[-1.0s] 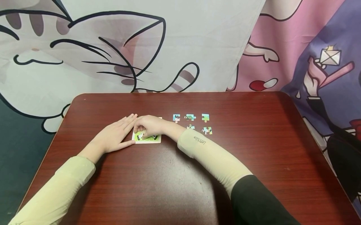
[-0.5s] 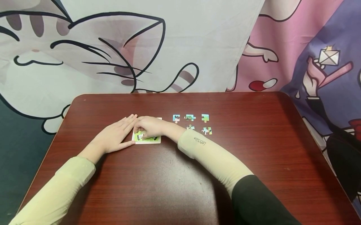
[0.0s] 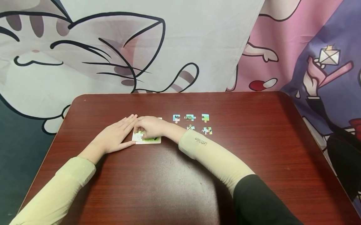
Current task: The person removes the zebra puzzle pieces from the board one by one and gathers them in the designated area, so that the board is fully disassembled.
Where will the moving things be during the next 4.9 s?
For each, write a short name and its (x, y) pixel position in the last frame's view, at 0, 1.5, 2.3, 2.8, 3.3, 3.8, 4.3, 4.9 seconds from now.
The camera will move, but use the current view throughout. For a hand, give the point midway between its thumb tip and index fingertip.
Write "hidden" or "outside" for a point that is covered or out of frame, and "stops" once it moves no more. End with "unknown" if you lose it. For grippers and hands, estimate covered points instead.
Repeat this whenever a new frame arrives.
green zebra corner puzzle piece: (140, 133) (147, 133) (168, 136) (175, 142) stops
right hand: (138, 135) (145, 129) (166, 132) (173, 138) (176, 139) (176, 139) (174, 138) (165, 133)

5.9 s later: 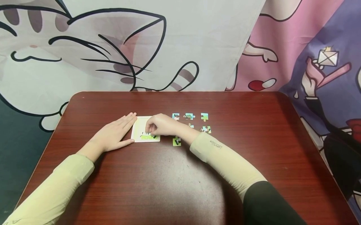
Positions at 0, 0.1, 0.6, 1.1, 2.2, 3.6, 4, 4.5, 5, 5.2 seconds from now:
green zebra-legs edge puzzle piece: (146, 137) (146, 137) (146, 136) (146, 137) (146, 136) (174, 136) (187, 139) (191, 142) stops
right hand: (148, 133) (147, 134) (145, 136) (145, 136) (144, 134) (173, 133) (186, 136) (191, 139) stops

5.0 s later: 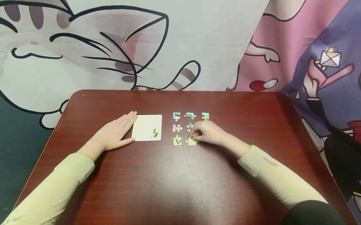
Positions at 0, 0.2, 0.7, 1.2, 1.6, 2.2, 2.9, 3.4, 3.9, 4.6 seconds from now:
green zebra corner puzzle piece: (155, 133) (155, 133) (155, 133) (155, 133) (155, 133) (155, 133) (155, 134) (155, 133) (155, 135) (164, 133)
right hand: (192, 138) (192, 138) (188, 133) (174, 128) (163, 129) (154, 130) (153, 134) (153, 134) (152, 130) (163, 128)

